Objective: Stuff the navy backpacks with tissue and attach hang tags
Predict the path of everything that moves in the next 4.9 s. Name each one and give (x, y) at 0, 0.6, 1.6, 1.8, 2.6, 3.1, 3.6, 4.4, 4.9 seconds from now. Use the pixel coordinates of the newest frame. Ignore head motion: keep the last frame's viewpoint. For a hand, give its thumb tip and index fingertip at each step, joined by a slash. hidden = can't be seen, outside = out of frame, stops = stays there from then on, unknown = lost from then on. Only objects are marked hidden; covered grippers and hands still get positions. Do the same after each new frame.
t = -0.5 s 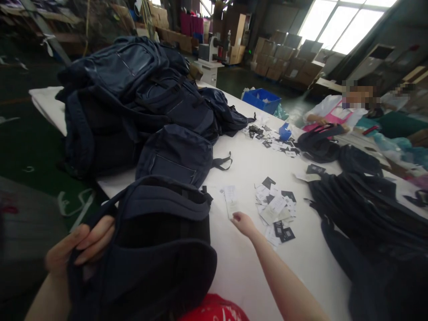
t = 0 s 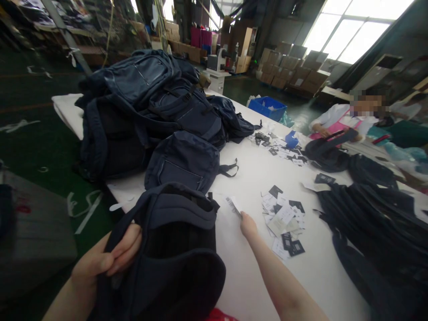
navy backpack: (164, 254) outside outside outside outside outside outside outside outside
black and white hang tag set: (234, 207) (333, 306) outside outside outside outside outside outside outside
left hand: (113, 258)/(118, 262) (271, 314)/(268, 276) outside/(299, 283) outside/(315, 302) outside outside outside outside outside
right hand: (242, 222)/(240, 214) outside/(336, 304) outside outside outside outside outside outside outside

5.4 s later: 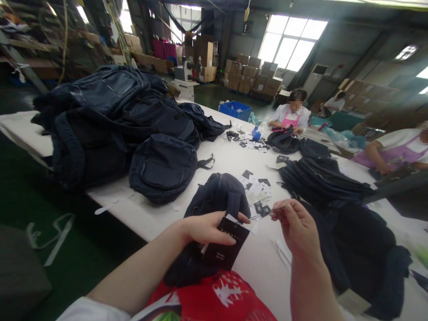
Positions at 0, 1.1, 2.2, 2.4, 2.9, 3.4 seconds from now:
navy backpack: (209, 221) (207, 229) (207, 231) (207, 231) (211, 231) (206, 230)
black and white hang tag set: (225, 243) (276, 257) (230, 250) (232, 251) (253, 243) (248, 234)
white tissue wad: hidden (207, 233) (203, 234) (202, 237) (199, 239) hidden
left hand: (238, 246)/(248, 225) (229, 213)/(242, 228) (230, 218)/(231, 210) (235, 220)/(235, 210) (238, 230)/(237, 218) (233, 226)/(236, 222)
right hand: (284, 204)/(279, 208) (293, 228)/(295, 208) (242, 245)/(241, 232) (234, 256)/(233, 227) (266, 236)/(263, 231) (249, 236)/(245, 228)

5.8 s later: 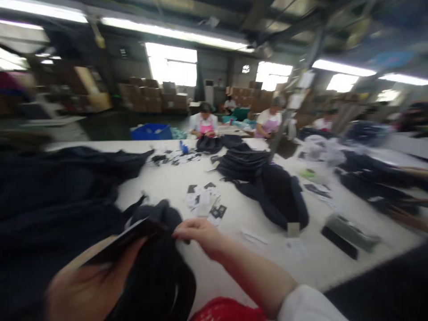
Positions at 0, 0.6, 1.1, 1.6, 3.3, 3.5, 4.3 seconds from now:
navy backpack: (157, 263) (140, 299) (151, 279) (152, 275) (274, 167) (284, 183) (284, 183)
black and white hang tag set: (120, 243) (149, 225) (190, 217) (191, 224) (335, 173) hidden hidden
left hand: (154, 235)/(171, 243) (144, 236)/(147, 237) (156, 256)/(144, 233) (107, 272)/(122, 271) unknown
right hand: (175, 237)/(177, 241) (156, 250)/(150, 233) (190, 221)/(191, 216) (190, 278)/(187, 254) (305, 175)/(303, 173) (292, 193)/(294, 194) (180, 265)/(180, 266)

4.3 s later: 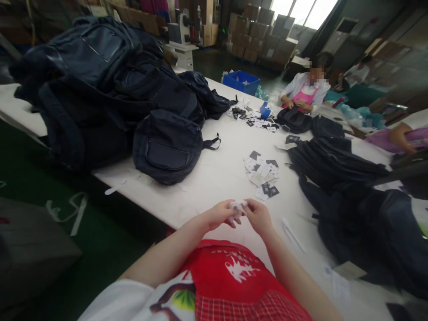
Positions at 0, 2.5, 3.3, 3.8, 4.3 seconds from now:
navy backpack: (168, 145) (192, 131) (248, 183) (253, 184) (258, 189)
white tissue wad: (238, 209) (276, 188) (320, 190) (340, 202) (331, 201)
left hand: (241, 212)/(242, 208) (190, 95)/(190, 100) (260, 158)/(251, 154) (277, 159)/(276, 167) (287, 147)/(282, 154)
right hand: (242, 207)/(240, 207) (263, 190)/(264, 186) (303, 183)/(311, 175) (339, 200)/(343, 187) unknown

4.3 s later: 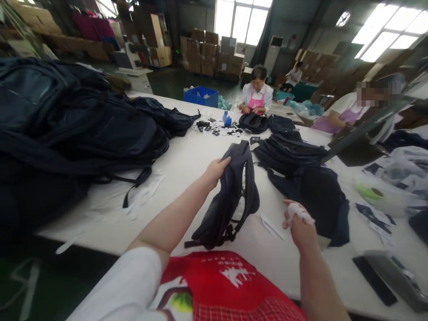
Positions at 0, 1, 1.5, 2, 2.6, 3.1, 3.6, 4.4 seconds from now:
navy backpack: (229, 196) (227, 213) (232, 219) (224, 210) (211, 198) (195, 189) (202, 227) (236, 209)
white tissue wad: (277, 194) (268, 196) (298, 212) (291, 202) (252, 173) (248, 177) (244, 183) (232, 215)
left hand: (233, 158)/(232, 163) (243, 233)/(243, 228) (195, 196)/(201, 188) (203, 211)/(197, 213) (179, 180)/(175, 174) (182, 218)/(181, 208) (209, 203)/(203, 214) (228, 211)/(232, 215)

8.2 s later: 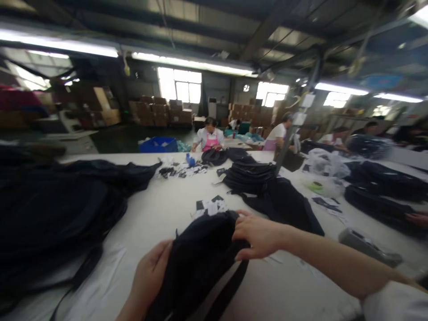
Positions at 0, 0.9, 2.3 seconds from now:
navy backpack: (201, 263) (206, 239) (188, 318)
left hand: (174, 246)/(180, 243) (195, 233)/(201, 249) (169, 294)/(167, 303)

